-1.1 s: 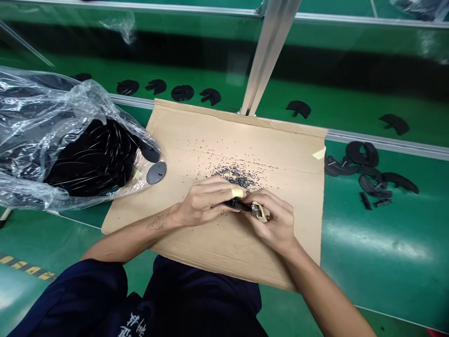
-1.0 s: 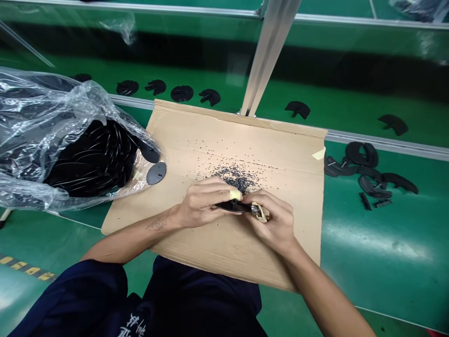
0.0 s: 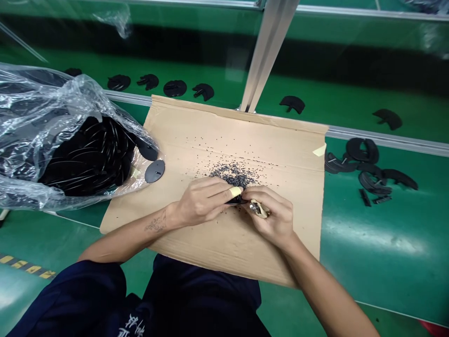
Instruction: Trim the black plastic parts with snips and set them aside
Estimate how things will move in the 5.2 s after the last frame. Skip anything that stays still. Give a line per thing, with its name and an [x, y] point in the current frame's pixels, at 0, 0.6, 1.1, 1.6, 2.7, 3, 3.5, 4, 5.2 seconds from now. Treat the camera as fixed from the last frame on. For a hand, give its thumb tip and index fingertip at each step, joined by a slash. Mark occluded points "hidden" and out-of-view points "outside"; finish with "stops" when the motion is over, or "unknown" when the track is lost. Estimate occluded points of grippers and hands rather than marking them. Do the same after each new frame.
snips with cream handles: [257, 209] [253, 219] [259, 196] [252, 199] [255, 201] [265, 203] [252, 200] [250, 203] [272, 196]
stack of flat black plastic parts: [236, 199] [221, 219] [224, 189] [227, 197] [227, 188] [233, 190] [236, 200] [238, 203] [203, 87]
left hand: [235, 200]/[244, 194] [236, 213]/[236, 209] [236, 196]/[240, 185] [238, 203]/[243, 193] [231, 191]/[239, 167] [226, 186]/[237, 181] [231, 195]/[243, 190] [232, 199]/[245, 196] unknown
right hand: [245, 201]/[240, 201] [240, 210]/[235, 210] [254, 194]/[247, 183] [258, 192]/[248, 188] [247, 197]/[244, 196] [255, 196]/[251, 192] [262, 194]/[249, 188] [259, 196]/[247, 192] [276, 190]/[263, 177]

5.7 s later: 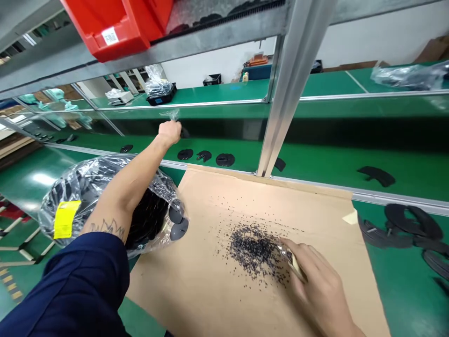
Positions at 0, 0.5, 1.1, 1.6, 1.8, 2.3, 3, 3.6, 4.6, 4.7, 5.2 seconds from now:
snips with cream handles: [291, 259] [270, 305] [288, 268] [293, 265] [290, 263] [289, 269] [278, 289] [273, 295] [267, 302] [266, 301] [269, 260]
stack of flat black plastic parts: [183, 132] [244, 272] [259, 288] [258, 275] [254, 271] [252, 270] [245, 271] [243, 282] [232, 298] [233, 297] [235, 259]
left hand: [195, 132]/[191, 129] [234, 257]/[234, 259] [195, 247]/[194, 243] [245, 260]/[248, 254] [237, 249]/[249, 243] [253, 262]/[253, 255] [254, 282]/[256, 260] [249, 290]/[254, 278] [249, 299]/[247, 291] [247, 294]/[247, 288] [243, 264]/[247, 253]
right hand: [295, 256]/[277, 236] [260, 288]/[248, 287] [268, 265]/[273, 269] [272, 260]/[277, 264] [269, 257]/[273, 261] [265, 260]/[270, 263] [260, 278]/[256, 274] [253, 284]/[251, 280] [247, 293]/[247, 292] [247, 292]/[246, 292] [272, 261]/[265, 254]

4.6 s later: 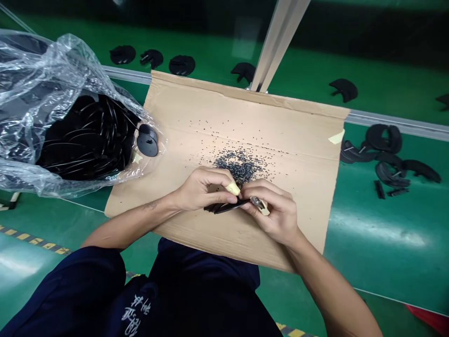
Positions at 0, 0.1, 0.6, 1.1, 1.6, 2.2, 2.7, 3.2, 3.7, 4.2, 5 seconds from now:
snips with cream handles: [259, 205] [258, 204] [261, 177] [255, 187] [258, 182] [254, 192] [259, 187] [257, 188] [255, 191] [258, 181] [259, 177]
stack of flat black plastic parts: [224, 205] [225, 204] [228, 175] [237, 184] [230, 182] [233, 180] [239, 185] [241, 187] [243, 190] [218, 89] [188, 64]
left hand: [242, 204]/[239, 199] [241, 201]/[238, 197] [236, 179]/[241, 169] [238, 189]/[246, 180] [241, 191]/[244, 179] [232, 180]/[239, 173] [231, 182]/[243, 177] [233, 184]/[245, 180] [237, 190]/[244, 183] [206, 82]/[218, 84] [209, 55]/[214, 42]
right hand: [239, 200]/[240, 199] [240, 200]/[238, 200] [263, 177]/[257, 172] [262, 181]/[253, 177] [268, 180]/[254, 178] [257, 185]/[247, 183] [264, 181]/[252, 175] [265, 182]/[251, 175] [266, 184]/[251, 182] [263, 179]/[256, 171] [251, 177]/[252, 167]

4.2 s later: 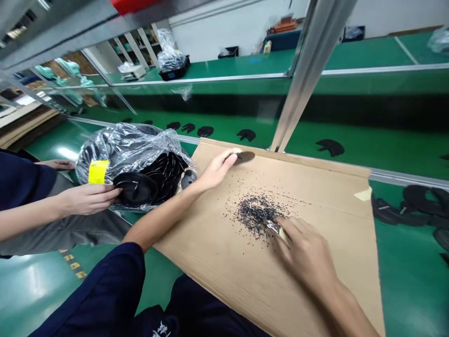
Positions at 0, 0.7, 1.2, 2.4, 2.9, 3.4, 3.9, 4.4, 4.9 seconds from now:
stack of flat black plastic parts: [243, 157] [226, 143] [214, 134] stops
round black vent housing: [135, 189] [135, 189] [135, 189] [211, 181] [260, 197] [257, 202] [257, 203] [259, 205] [259, 208]
left hand: [236, 152]/[243, 152] [238, 135]/[242, 128] [141, 200]/[147, 207] [206, 193]/[203, 178] [256, 212]/[250, 192] [254, 211]/[245, 197] [253, 214]/[243, 200] [253, 216]/[244, 201] [253, 217]/[245, 207]
right hand: [282, 228]/[275, 220] [270, 225]/[270, 215] [257, 229]/[263, 215] [271, 224]/[271, 205] [270, 232]/[273, 217] [271, 230]/[275, 220] [269, 232]/[271, 225] stops

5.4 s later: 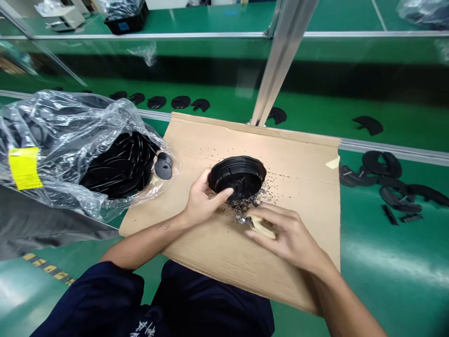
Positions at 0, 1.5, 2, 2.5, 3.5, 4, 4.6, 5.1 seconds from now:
snips with cream handles: [255, 225] hidden hidden [261, 203] [264, 199] [271, 188] [280, 174] [287, 202]
stack of flat black plastic parts: hidden hidden [147, 81] [204, 102] [216, 128] [233, 154] [257, 184] [263, 183]
left hand: [234, 187]/[224, 175] [143, 71]/[138, 69] [160, 79]/[156, 73] [205, 104]/[201, 99] [205, 132]/[206, 127] [218, 155]/[232, 156] [177, 166]/[181, 164] [220, 162]/[221, 162]

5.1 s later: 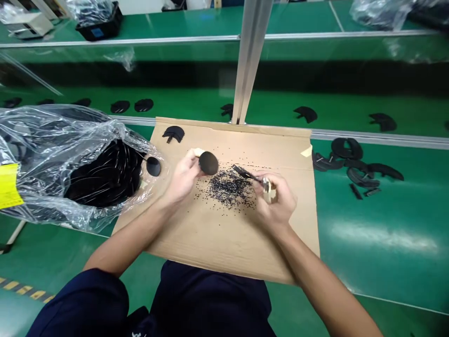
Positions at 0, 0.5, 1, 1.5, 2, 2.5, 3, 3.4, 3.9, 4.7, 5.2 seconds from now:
snips with cream handles: [268, 189] [257, 180] [262, 179] [256, 181] [253, 185] [249, 195] [246, 197] [249, 195] [251, 203] [249, 210] [252, 200]
stack of flat black plastic parts: [246, 174] [231, 179] [242, 184] [232, 185] [231, 185] [229, 189] [227, 194] [225, 190] [224, 196] [219, 210] [224, 192]
left hand: [205, 159]/[207, 159] [220, 158]/[231, 155] [210, 168]/[224, 174] [226, 184]/[232, 166] [229, 184]/[231, 167] [231, 192]/[232, 181] [231, 196]/[234, 189] [231, 194]/[234, 180] [233, 206]/[237, 190] [230, 203]/[229, 203] [230, 196]/[234, 186]
right hand: [253, 180]/[251, 180] [233, 184]/[241, 178] [241, 180]/[244, 175] [234, 185]/[240, 179] [231, 185]/[237, 180] [238, 192]/[236, 188] [233, 194]/[233, 193] [233, 192]/[236, 189] [238, 199]/[234, 197] [236, 204]/[232, 203] [238, 196]/[236, 190]

